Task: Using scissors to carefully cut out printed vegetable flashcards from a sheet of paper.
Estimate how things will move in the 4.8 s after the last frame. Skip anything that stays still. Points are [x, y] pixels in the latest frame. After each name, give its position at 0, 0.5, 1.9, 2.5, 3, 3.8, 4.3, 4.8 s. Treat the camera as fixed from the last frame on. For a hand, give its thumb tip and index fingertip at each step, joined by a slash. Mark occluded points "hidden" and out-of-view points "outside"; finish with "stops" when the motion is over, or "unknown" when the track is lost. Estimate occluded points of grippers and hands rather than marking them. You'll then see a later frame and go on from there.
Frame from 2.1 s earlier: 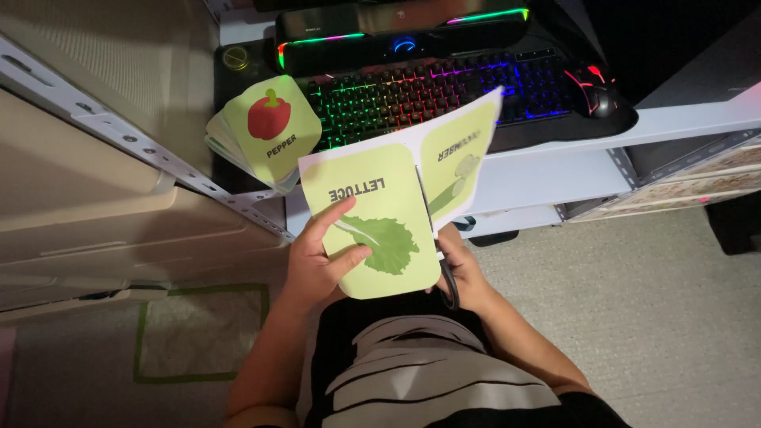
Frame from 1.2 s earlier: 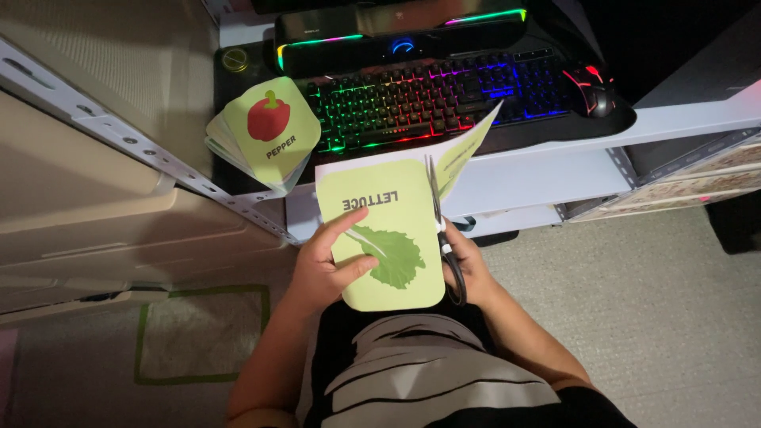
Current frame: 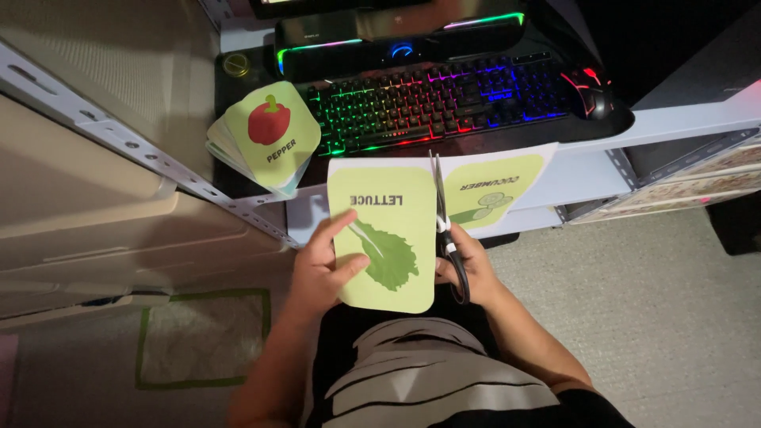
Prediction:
lettuce flashcard: [383, 239] [384, 244] [392, 244] [387, 244] [380, 242] [367, 242] [356, 240] [358, 223]
cucumber flashcard sheet: [491, 190] [483, 183] [492, 191] [496, 203] [491, 212] [475, 218] [462, 230] [460, 226]
left hand: [366, 262]/[350, 213] [369, 263]/[354, 214] [376, 265]/[363, 217] [368, 265]/[357, 216] [361, 264]/[351, 216] [343, 260]/[341, 214] [333, 259]/[333, 212] [287, 215]/[281, 194]
right hand: [427, 256]/[424, 222] [427, 257]/[423, 218] [437, 255]/[435, 214] [437, 258]/[433, 220] [437, 261]/[431, 237] [438, 270]/[431, 248] [438, 273]/[433, 259] [434, 269]/[427, 251]

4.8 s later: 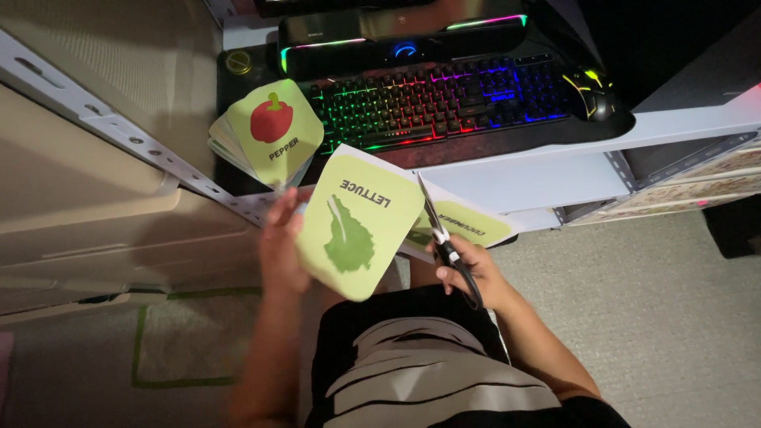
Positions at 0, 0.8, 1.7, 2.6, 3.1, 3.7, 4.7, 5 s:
lettuce flashcard: [359, 225] [358, 201] [348, 199] [346, 200] [343, 197] [339, 194] [360, 200] [358, 200]
cucumber flashcard sheet: [460, 228] [466, 225] [458, 229] [454, 228] [419, 233] [415, 235] [422, 248] [421, 246]
left hand: [288, 216]/[282, 195] [368, 260]/[328, 231] [351, 257]/[312, 228] [342, 255]/[306, 222] [335, 249]/[298, 214] [327, 245]/[294, 208] [337, 250]/[311, 211] [338, 251]/[311, 212]

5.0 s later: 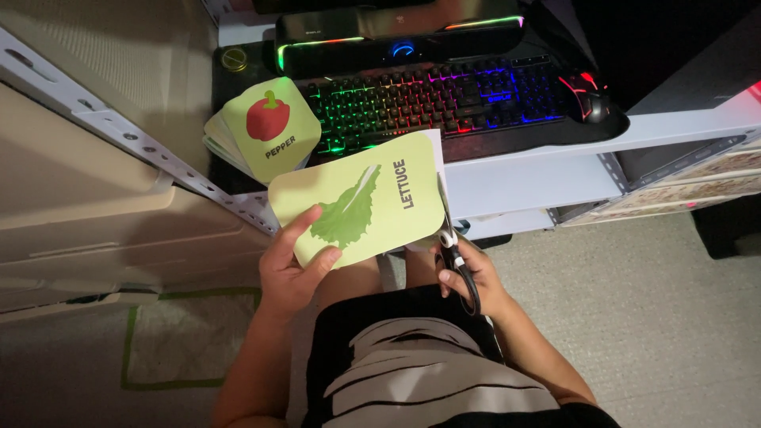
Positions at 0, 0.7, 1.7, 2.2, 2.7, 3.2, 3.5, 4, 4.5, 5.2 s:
lettuce flashcard: [358, 200] [363, 203] [365, 203] [375, 213] [377, 215] [381, 221] [387, 230] [388, 231] [388, 231] [379, 223]
black and white scissors: [449, 240] [453, 243] [454, 243] [460, 242] [463, 244] [465, 240] [471, 233] [473, 233] [471, 233] [466, 234]
left hand: [337, 251]/[311, 211] [338, 256]/[315, 216] [341, 254]/[318, 214] [346, 261]/[329, 220] [349, 263]/[333, 222] [352, 268]/[337, 226] [354, 269]/[343, 228] [354, 270]/[345, 229] [355, 270]/[347, 227] [334, 254]/[322, 218]
right hand: [441, 272]/[433, 252] [442, 275]/[432, 246] [439, 268]/[432, 246] [442, 266]/[435, 239] [443, 265]/[438, 236] [446, 262]/[441, 233] [453, 262]/[450, 225] [448, 271]/[446, 225] [455, 258]/[452, 219] [456, 265]/[449, 237]

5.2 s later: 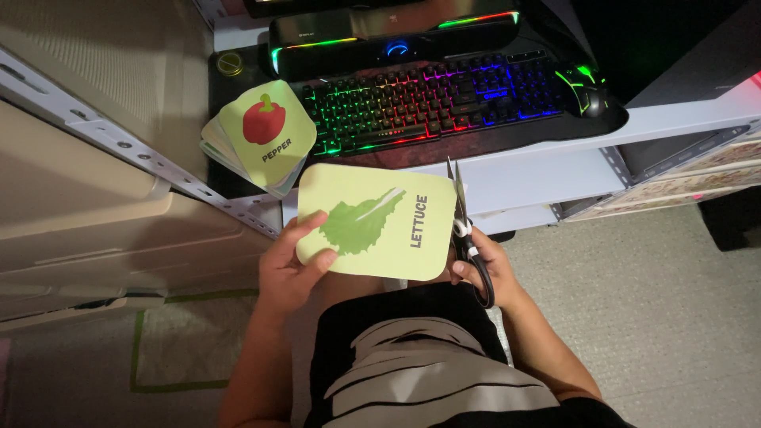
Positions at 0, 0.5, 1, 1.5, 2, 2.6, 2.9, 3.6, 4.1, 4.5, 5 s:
lettuce flashcard: [376, 222] [371, 209] [387, 211] [392, 210] [392, 212] [387, 203] [386, 198] [381, 185] [365, 177] [366, 177] [362, 166]
cucumber flashcard sheet: hidden hidden hidden hidden hidden hidden hidden [445, 257] [433, 258] [416, 259] [411, 233]
left hand: [331, 254]/[318, 219] [339, 246]/[306, 204] [357, 253]/[338, 229] [366, 250]/[346, 223] [367, 251]/[346, 222] [356, 242]/[337, 213] [354, 236]/[335, 206] [343, 219]/[325, 188] [326, 202]/[308, 169] [324, 203]/[307, 168] [325, 187]/[310, 153]
right hand: [454, 263]/[447, 234] [451, 263]/[444, 242] [462, 262]/[456, 224] [461, 262]/[459, 218] [462, 261]/[463, 216] [466, 263]/[455, 241] [465, 262]/[457, 240] [466, 262]/[458, 244] [455, 267]/[449, 250] [451, 263]/[444, 248] [447, 255]/[441, 246]

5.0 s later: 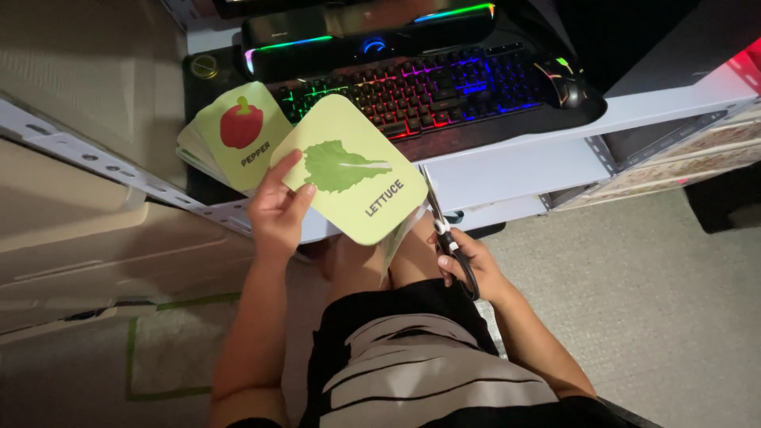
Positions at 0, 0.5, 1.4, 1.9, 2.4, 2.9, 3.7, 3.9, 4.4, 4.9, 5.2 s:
lettuce flashcard: [348, 170] [329, 166] [245, 127] stops
cucumber flashcard sheet: [401, 235] [389, 220] [400, 213] [428, 227] [436, 265] [469, 261] [410, 222] [396, 217] [394, 210] [369, 178] [370, 186]
black and white scissors: [444, 229] [427, 227] [441, 238] [476, 223] [471, 224] [494, 211] [507, 194] [490, 216] [481, 263] [450, 227] [455, 219]
left hand: [311, 193]/[293, 159] [304, 185]/[285, 150] [406, 239]/[394, 203] [446, 267]/[449, 256] [405, 249]/[379, 235] [451, 242]/[450, 241] [386, 224]/[363, 197] [383, 231]/[362, 194] [345, 241]/[360, 223] [332, 223]/[321, 205] [335, 233]/[326, 215]
right hand: [437, 257]/[431, 247] [422, 251]/[417, 243] [431, 251]/[435, 239] [451, 228]/[457, 221] [451, 260]/[462, 217] [478, 255]/[482, 213] [481, 222]/[493, 194] [476, 248]/[473, 213] [504, 301]/[468, 276] [442, 270]/[434, 214] [460, 261]/[432, 220]

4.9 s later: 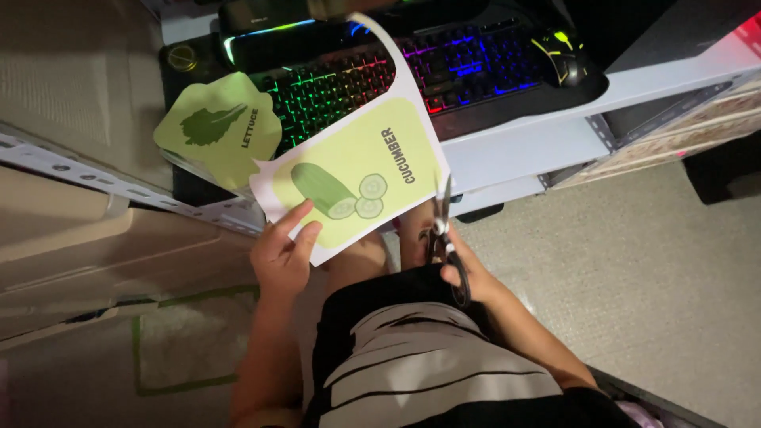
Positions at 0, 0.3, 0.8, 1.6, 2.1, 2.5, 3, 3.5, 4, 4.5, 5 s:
cucumber flashcard sheet: [354, 181] [355, 190] [365, 193] [363, 193] [356, 190] [352, 188] [341, 184] [334, 186] stops
left hand: [317, 230]/[304, 213] [321, 241]/[310, 224] [328, 253]/[316, 234] [326, 253]/[311, 233] [316, 249]/[294, 226] [313, 243]/[291, 220] [300, 240]/[277, 216] [289, 241]/[265, 213] [282, 241]/[261, 215] [289, 246]/[266, 221] [287, 247]/[264, 222]
right hand: [434, 277]/[424, 216] [452, 269]/[422, 223] [464, 260]/[428, 225] [460, 258]/[427, 226] [454, 258]/[425, 227] [453, 259]/[424, 227] [449, 264]/[422, 233] [447, 269]/[424, 234] [445, 271]/[421, 236] [452, 276]/[419, 240] [451, 275]/[424, 241]

